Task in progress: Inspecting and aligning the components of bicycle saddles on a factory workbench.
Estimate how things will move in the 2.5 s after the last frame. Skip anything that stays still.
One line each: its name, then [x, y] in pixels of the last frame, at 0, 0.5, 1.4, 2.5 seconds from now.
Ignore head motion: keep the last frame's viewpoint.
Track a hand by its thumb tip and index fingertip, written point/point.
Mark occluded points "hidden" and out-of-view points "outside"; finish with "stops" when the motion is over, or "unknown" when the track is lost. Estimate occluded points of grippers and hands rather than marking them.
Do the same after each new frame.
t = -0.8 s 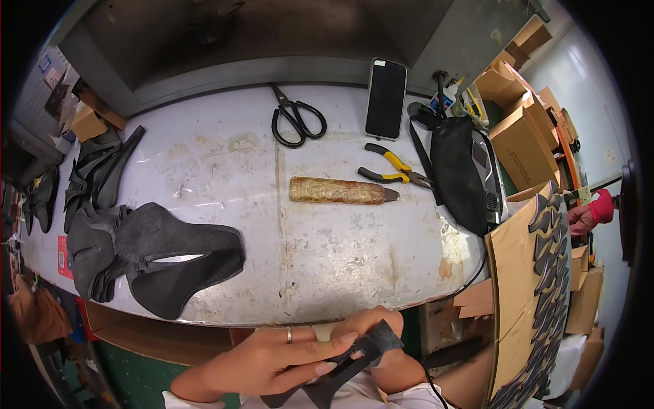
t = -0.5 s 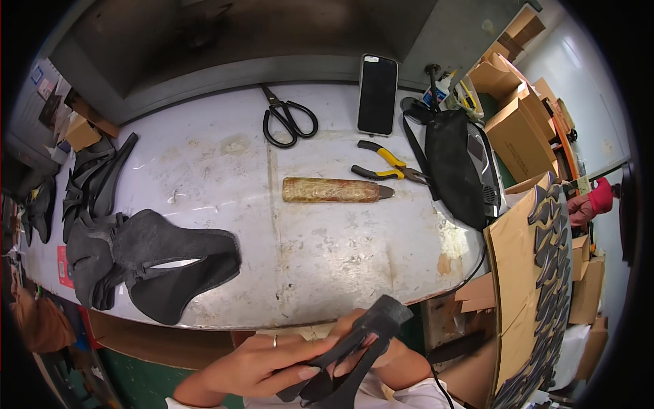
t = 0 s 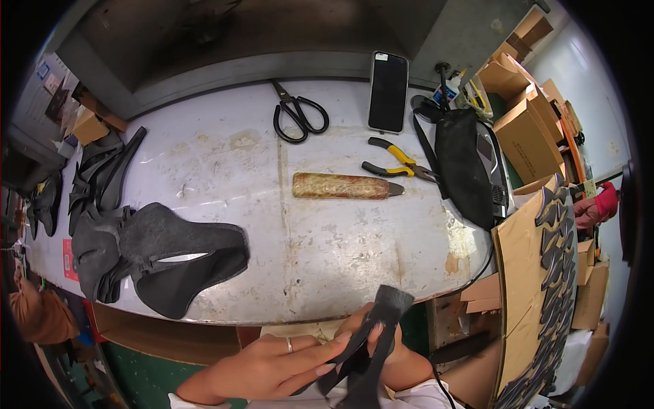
black forked saddle cover: [368, 353] [369, 340] [369, 341] [360, 319]
left hand: [324, 368]/[344, 339] [323, 367]/[337, 324] [327, 370]/[344, 332] [330, 346]/[321, 299]
right hand: [362, 331]/[345, 332] [355, 368]/[340, 342] [342, 372]/[333, 353] [352, 319]/[337, 275]

